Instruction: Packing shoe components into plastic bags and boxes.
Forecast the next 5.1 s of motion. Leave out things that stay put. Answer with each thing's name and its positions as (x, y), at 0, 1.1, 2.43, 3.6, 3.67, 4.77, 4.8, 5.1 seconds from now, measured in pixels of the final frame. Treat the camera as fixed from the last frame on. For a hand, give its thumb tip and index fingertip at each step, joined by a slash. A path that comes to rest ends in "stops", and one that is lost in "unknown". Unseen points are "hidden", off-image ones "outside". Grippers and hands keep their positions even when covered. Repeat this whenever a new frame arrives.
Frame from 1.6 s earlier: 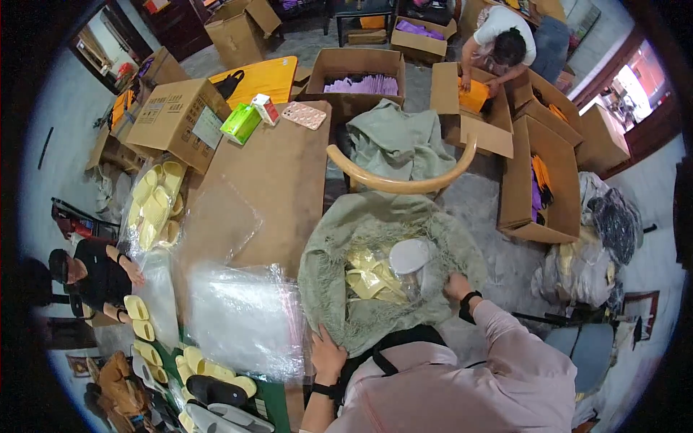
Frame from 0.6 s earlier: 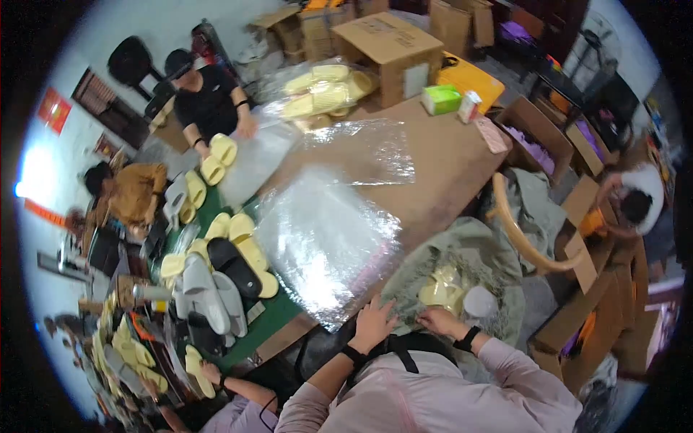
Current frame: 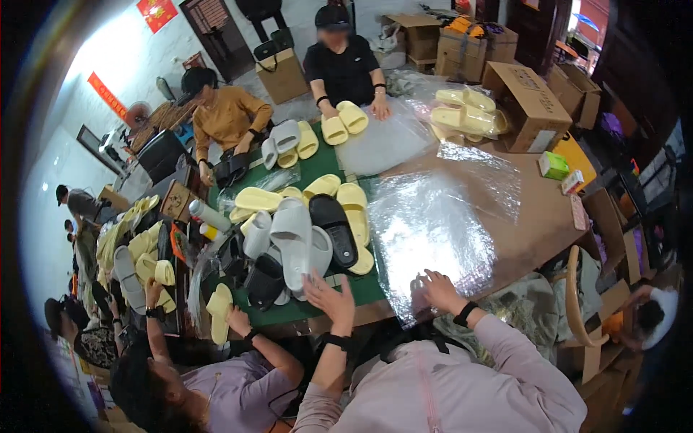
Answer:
pair of light grey slippers: (290, 240) (376, 202) (432, 230) (468, 302) (468, 300) (451, 239) (450, 238) (452, 233)
clear plastic bag: (431, 244) (431, 244) (431, 244) (431, 234) (432, 234) (442, 233) (441, 232) (453, 230)
left hand: (342, 279)/(314, 270) (409, 263)/(393, 249) (416, 306)/(413, 292) (427, 278)/(421, 254) (427, 280)/(422, 255) (446, 295)/(464, 271) (446, 296)/(465, 273) (459, 302)/(484, 279)
right hand: (425, 292)/(421, 276) (417, 301)/(417, 285) (466, 238)/(470, 225) (484, 294)/(472, 293) (483, 293)/(471, 292) (461, 257)/(458, 245) (459, 257)/(457, 243) (459, 247)/(461, 232)

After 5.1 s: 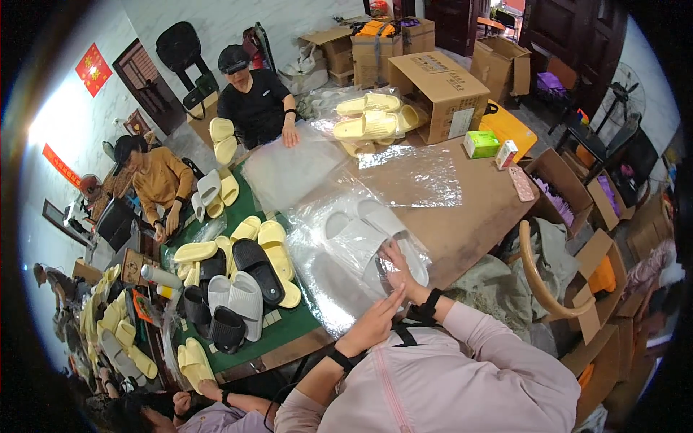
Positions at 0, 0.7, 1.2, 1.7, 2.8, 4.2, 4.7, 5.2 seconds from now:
pair of light grey slippers: (374, 247) (427, 245) (454, 257) (459, 257) (467, 212) stops
clear plastic bag: (366, 247) (423, 253) (453, 262) (457, 262) (466, 217) stops
clear plastic bag: (412, 175) (412, 175) (412, 175) (412, 175) (412, 178) (291, 249) (288, 258) (344, 262)
left hand: (387, 318)/(405, 292) (404, 301)/(415, 278) (404, 262)/(410, 245) (392, 265)/(395, 259) (328, 330)/(330, 309) (334, 329)/(336, 312) stops
right hand: (383, 260)/(382, 245) (425, 244)/(429, 238) (455, 263)/(458, 258) (457, 259)/(460, 258) (415, 221)/(405, 208) (349, 253)/(338, 243) (335, 299)/(320, 291) (391, 249)/(380, 242)

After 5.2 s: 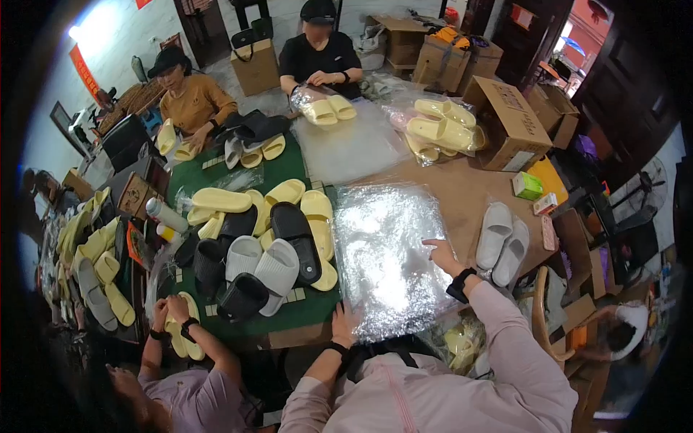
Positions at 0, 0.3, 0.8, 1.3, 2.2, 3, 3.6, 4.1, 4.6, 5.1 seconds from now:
pair of black slippers: (230, 285) (230, 285) (230, 285) (231, 278) (348, 263) (402, 279) (407, 273) (449, 318) (437, 329) (445, 303)
clear plastic bag: (392, 258) (398, 252) (398, 252) (398, 252) (398, 252) (398, 252) (398, 252) (398, 252) (408, 250) (415, 257)
left hand: (355, 321)/(359, 305) (349, 323)/(347, 309) (248, 307)/(225, 310) (220, 276)/(215, 274) (322, 272)/(325, 259) (372, 315)/(369, 304) (385, 330)/(385, 305) (384, 324)/(390, 309) (388, 299)/(388, 289) (396, 298)/(400, 282)
right hand: (431, 256)/(421, 246) (415, 254)/(418, 235) (396, 288)/(392, 272) (388, 303)/(380, 287) (398, 306)/(394, 289) (429, 285)/(437, 265) (403, 280)/(407, 278) (461, 318)/(454, 314) (452, 327)/(442, 326) (448, 306)/(448, 304)

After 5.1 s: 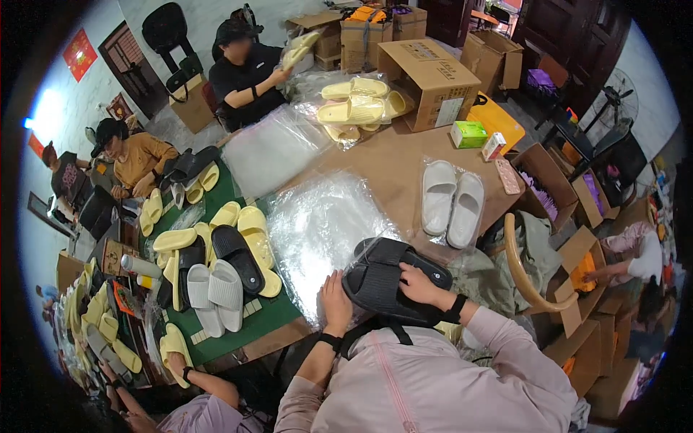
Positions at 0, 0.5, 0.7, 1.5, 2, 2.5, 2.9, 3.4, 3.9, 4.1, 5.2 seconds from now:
pair of black slippers: (395, 281) (384, 262) (378, 252) (362, 244) (377, 240) (356, 251) (356, 242) (371, 243) (441, 150) (425, 178) (425, 178)
pair of yellow slippers: (175, 352) (175, 352) (175, 352) (175, 352) (175, 352) (175, 352) (175, 352) (175, 352) (175, 352) (175, 352) (189, 272)
clear plastic bag: (338, 244) (347, 244) (345, 243) (348, 237) (368, 240) (357, 257) (359, 257) (374, 255) (443, 159) (425, 183) (425, 183)
left hand: (341, 288)/(341, 271) (358, 287)/(363, 271) (373, 299)/(384, 284) (336, 298)/(345, 276) (349, 306)/(363, 280) (333, 293)/(334, 275) (329, 269)/(331, 249) (339, 269)/(333, 243) (363, 288)/(359, 271) (357, 293)/(355, 275) (202, 282)/(182, 286)
right hand: (399, 285)/(400, 281) (385, 284)/(387, 278) (379, 273)/(382, 265) (364, 252)/(369, 249) (375, 240)/(382, 234) (369, 252)/(365, 233) (376, 289)/(376, 232) (403, 234)/(388, 221) (446, 172)/(439, 157) (426, 221)/(422, 209) (363, 299)/(354, 287)

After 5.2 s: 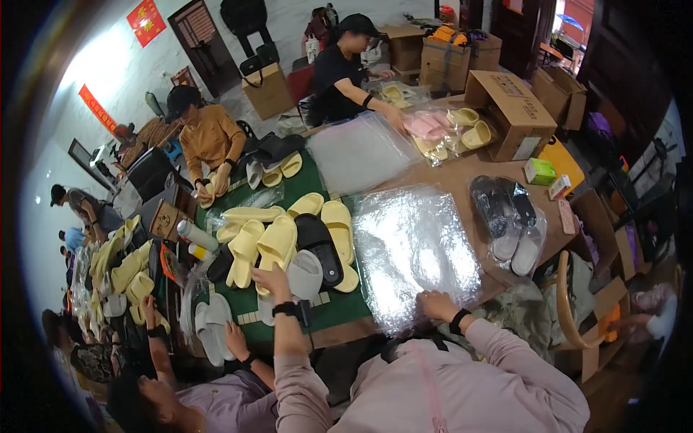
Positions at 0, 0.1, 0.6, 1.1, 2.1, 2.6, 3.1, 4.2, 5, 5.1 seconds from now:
pair of yellow slippers: (263, 251) (267, 248) (267, 228) (416, 264) (438, 271) (444, 273) (480, 271) (484, 313) stops
left hand: (274, 263)/(249, 263) (270, 258)/(242, 252) (259, 233)/(255, 228) (380, 254)/(379, 249) (396, 300)/(387, 287) (404, 307)/(397, 288) (411, 320)/(419, 300) (412, 290)/(411, 284) (401, 299)/(401, 284) (397, 298)/(396, 287)
right hand: (427, 308)/(421, 296) (430, 309)/(423, 297) (425, 309)/(421, 300) (414, 311)/(410, 296) (448, 265)/(458, 249) (413, 286)/(414, 269) (463, 272)/(458, 260) (470, 310)/(457, 306) (466, 310)/(455, 308) (462, 309)/(453, 307)

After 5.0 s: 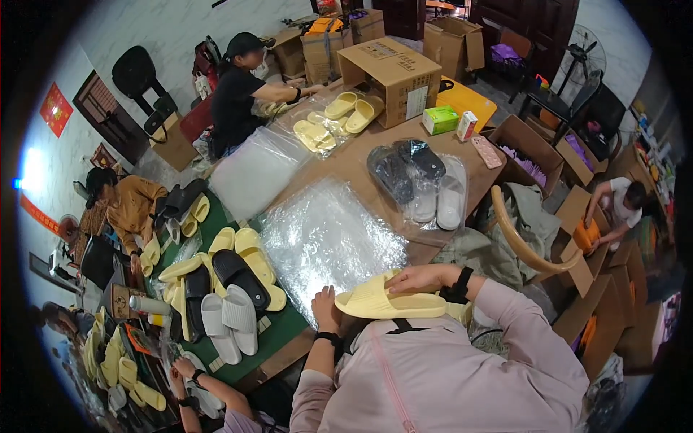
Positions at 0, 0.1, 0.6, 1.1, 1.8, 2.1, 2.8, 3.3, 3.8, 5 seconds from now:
pair of yellow slippers: (388, 297) (386, 295) (374, 290) (372, 271) (358, 237) (347, 258) (360, 266) (347, 224) (384, 142) (377, 148)
clear plastic bag: (330, 244) (330, 242) (327, 242) (333, 246) (348, 242) (348, 260) (354, 269) (347, 232) (382, 152) (383, 159)
left hand: (339, 299)/(333, 285) (335, 299)/(331, 289) (323, 290)/(320, 288) (338, 278)/(337, 274) (370, 306)/(370, 301) (333, 280)/(332, 277) (317, 271)/(323, 266) (331, 301)/(330, 295) (341, 308)/(336, 299) (290, 321)/(290, 322)
right hand: (392, 290)/(385, 291) (388, 290)/(382, 290) (378, 293)/(371, 283) (375, 282)/(369, 269) (355, 246)/(354, 233) (352, 265)/(349, 247) (377, 283)/(375, 279) (366, 177)/(362, 177) (388, 160)/(385, 155) (345, 315)/(326, 305)

